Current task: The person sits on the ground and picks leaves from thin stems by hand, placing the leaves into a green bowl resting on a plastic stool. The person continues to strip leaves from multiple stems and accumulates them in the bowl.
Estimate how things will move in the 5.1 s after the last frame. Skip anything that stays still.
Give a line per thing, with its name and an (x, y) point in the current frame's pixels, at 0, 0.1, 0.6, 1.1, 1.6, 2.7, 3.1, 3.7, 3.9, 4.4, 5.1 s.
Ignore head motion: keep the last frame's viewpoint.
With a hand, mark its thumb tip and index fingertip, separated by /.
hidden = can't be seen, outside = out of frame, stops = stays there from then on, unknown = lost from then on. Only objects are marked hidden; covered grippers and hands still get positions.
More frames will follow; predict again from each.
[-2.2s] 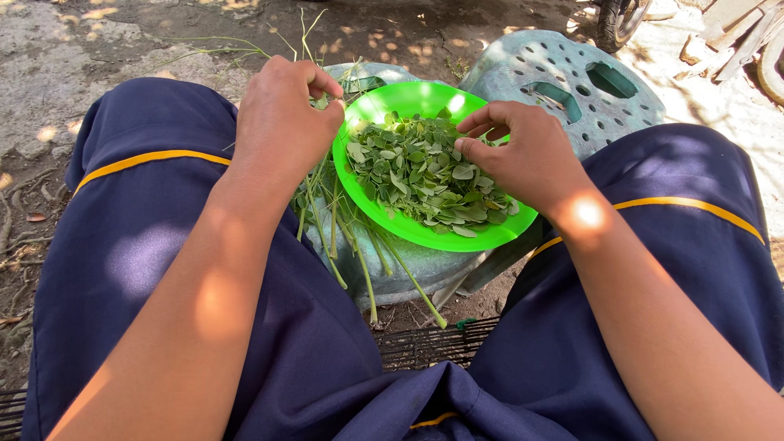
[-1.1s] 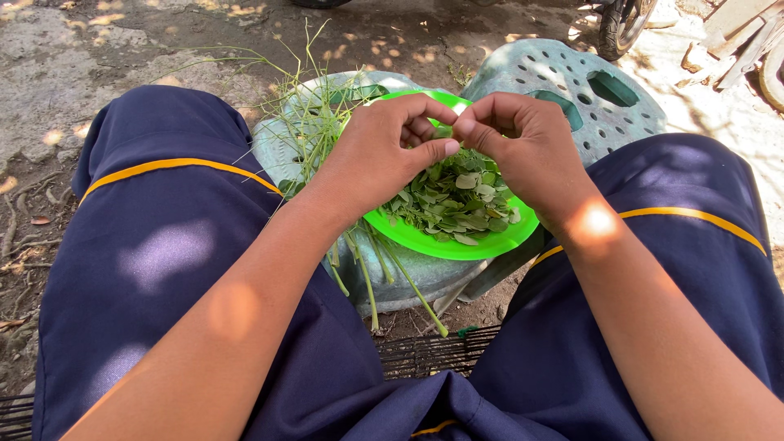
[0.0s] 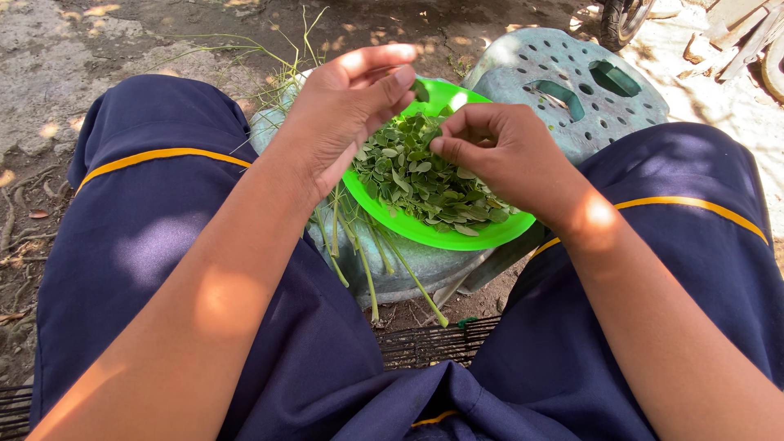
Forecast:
small leafy sprig: (431, 132) (438, 133) (457, 113) (455, 117) (454, 116) (470, 97) (472, 94) hidden hidden hidden hidden
left hand: (405, 79)/(409, 62) (392, 91)/(391, 70) (378, 104)/(381, 92) (438, 120)/(415, 86) (472, 132)/(457, 109) (452, 110)/(439, 110) (445, 106)/(430, 108) (416, 109)/(406, 109) (445, 123)/(438, 103) (444, 127)/(434, 123) (341, 84)/(334, 85)
right hand: (439, 146)/(443, 148) (446, 132)/(447, 135) (471, 111)/(460, 108) (468, 103)/(463, 108) (462, 103)/(469, 132) (491, 82)/(492, 120) (502, 77)/(502, 113) (524, 67)/(520, 106) (499, 78)/(500, 118) (517, 63)/(510, 104) (488, 101)/(475, 117)

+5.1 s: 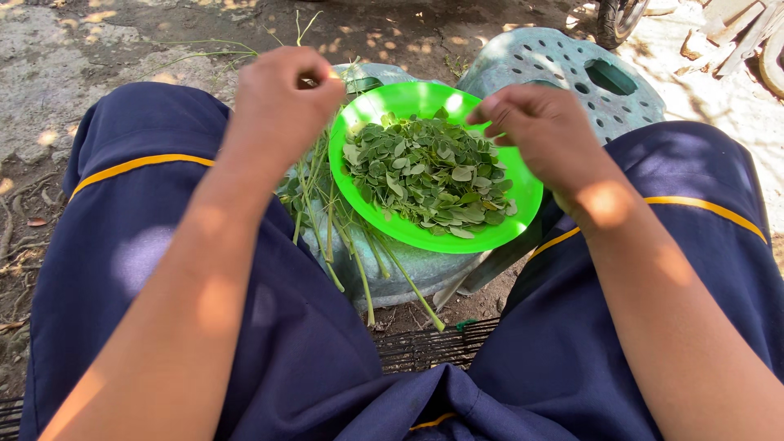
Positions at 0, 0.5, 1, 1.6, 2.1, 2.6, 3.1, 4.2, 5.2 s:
small leafy sprig: hidden hidden hidden (433, 135) (430, 128) (432, 126) (412, 119) hidden hidden
left hand: (334, 85)/(326, 87) (317, 107)/(311, 107) (377, 148)/(357, 138) (428, 151)/(410, 131) (423, 133)/(408, 124) (420, 133)/(407, 124) (405, 124)/(393, 117) (400, 131)/(407, 110) (326, 104)/(320, 104)
right hand: (480, 100)/(468, 116) (464, 129)/(466, 128) (460, 134)/(458, 127) (441, 130)/(442, 129) (443, 124)/(439, 108) (445, 121)/(447, 116) (470, 107)/(471, 102) (468, 113)/(465, 112) (422, 191)/(429, 152)

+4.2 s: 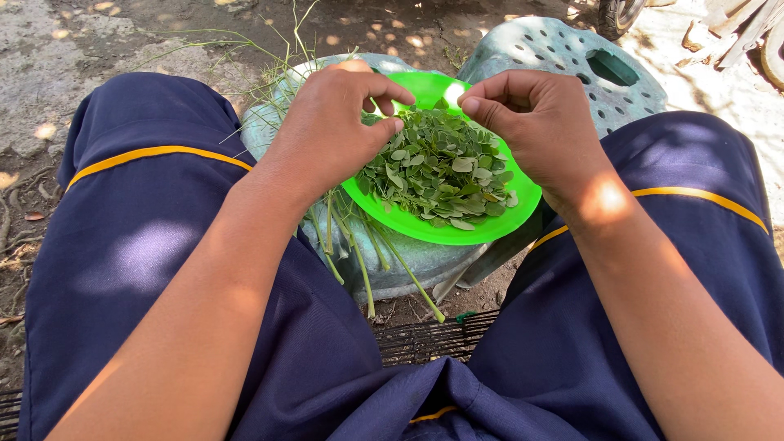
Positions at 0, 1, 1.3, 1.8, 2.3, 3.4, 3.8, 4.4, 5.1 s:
small leafy sprig: hidden hidden hidden hidden (449, 126) (437, 102) (441, 101) (441, 110) (438, 103)
left hand: (399, 124)/(407, 102) (324, 97)/(318, 96) (320, 108)/(332, 105) (347, 133)/(344, 117) (350, 112)/(348, 111) (428, 100)/(428, 94) (427, 107)/(428, 98) (427, 107)/(423, 113) (414, 104)/(408, 105)
right hand: (468, 106)/(465, 105) (421, 185)/(428, 145) (442, 159)/(441, 140) (453, 128)/(452, 96) (461, 125)/(461, 116) (448, 103)/(442, 117) (460, 104)/(454, 113) (456, 100)/(448, 125) (474, 91)/(468, 112)

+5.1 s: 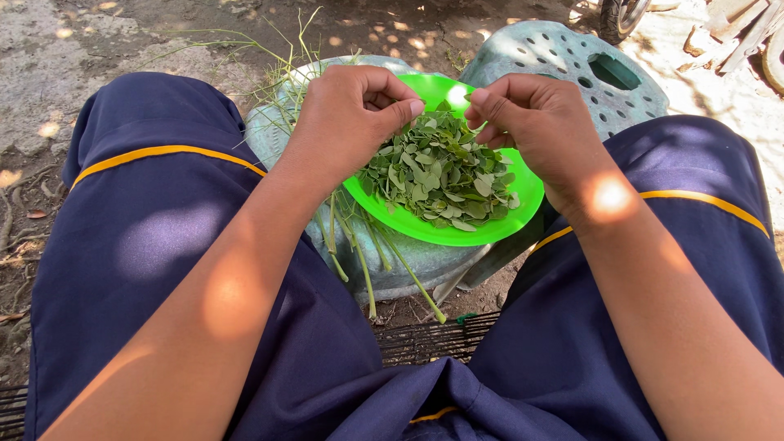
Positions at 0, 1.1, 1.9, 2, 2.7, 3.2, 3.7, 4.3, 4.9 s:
left hand: (418, 106)/(411, 107) (435, 128)/(434, 82) (414, 119)/(402, 112) (372, 111)/(360, 101) (316, 114)/(311, 102) (375, 101)/(367, 97) (415, 139)/(405, 138) (436, 129)/(426, 124) (425, 130)/(408, 127)
right hand: (477, 94)/(471, 114) (470, 105)/(470, 118) (459, 107)/(458, 117) (463, 108)/(465, 117) (462, 118)/(460, 117) (460, 125)/(455, 119) (458, 130)/(454, 123) (449, 120)/(450, 121) (447, 132)/(446, 130)

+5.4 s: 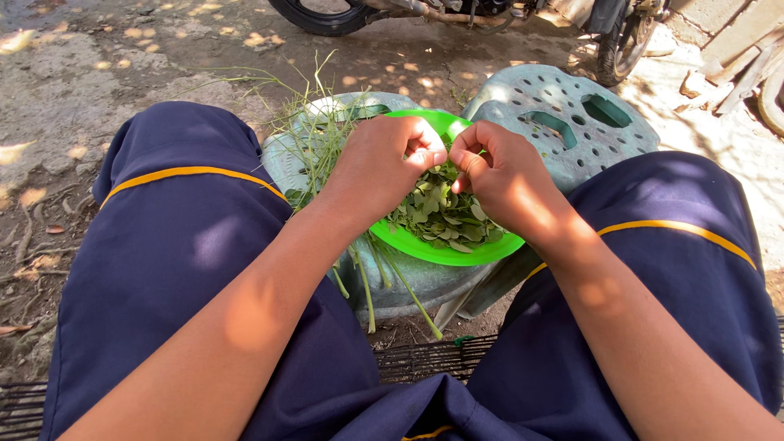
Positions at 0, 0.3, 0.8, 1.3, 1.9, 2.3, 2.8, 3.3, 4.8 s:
small leafy sprig: hidden hidden hidden hidden (435, 189) (428, 190) (453, 153) (449, 148) (430, 136)
left hand: (441, 156)/(429, 157) (422, 142)/(413, 140) (442, 153)/(431, 143) (330, 127)/(325, 122) (340, 145)/(330, 142) (352, 124)/(348, 105) (457, 154)/(455, 133) (441, 153)/(443, 143) (420, 132)/(417, 128)
right hand: (454, 153)/(454, 159) (474, 143)/(475, 147) (457, 147)/(458, 149) (444, 194)/(462, 191) (442, 184)/(457, 181) (438, 183)/(451, 184) (450, 153)/(454, 160) (461, 135)/(455, 137) (482, 126)/(485, 116)

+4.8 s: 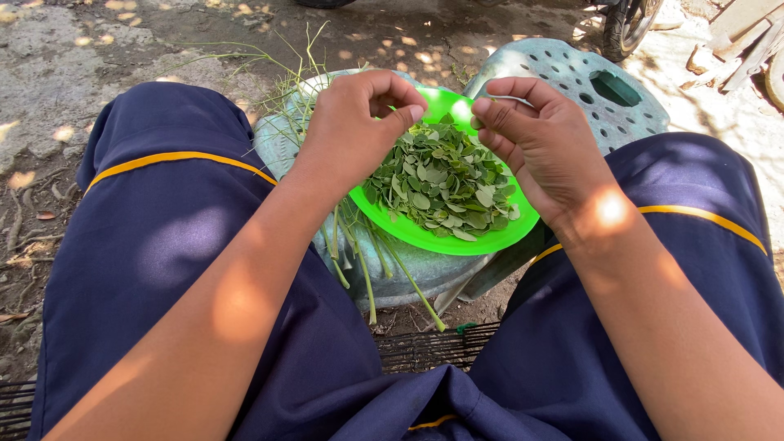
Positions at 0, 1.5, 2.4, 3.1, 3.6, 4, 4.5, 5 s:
small leafy sprig: (431, 114) (458, 143) hidden hidden hidden hidden hidden hidden
small leafy sprig: hidden hidden hidden hidden hidden (417, 165) (431, 112) (434, 135)
left hand: (420, 110)/(417, 106) (455, 141)/(442, 141) (387, 105)/(379, 100) (314, 125)/(308, 117) (339, 109)/(338, 101) (400, 168)/(397, 158) (410, 109)/(399, 98) (418, 77)/(429, 98)
right hand: (487, 102)/(490, 92) (459, 122)/(461, 84) (469, 134)/(469, 120) (443, 159)/(445, 145) (448, 155)/(444, 143) (448, 155)/(446, 144) (479, 94)/(447, 118) (450, 131)/(447, 136)

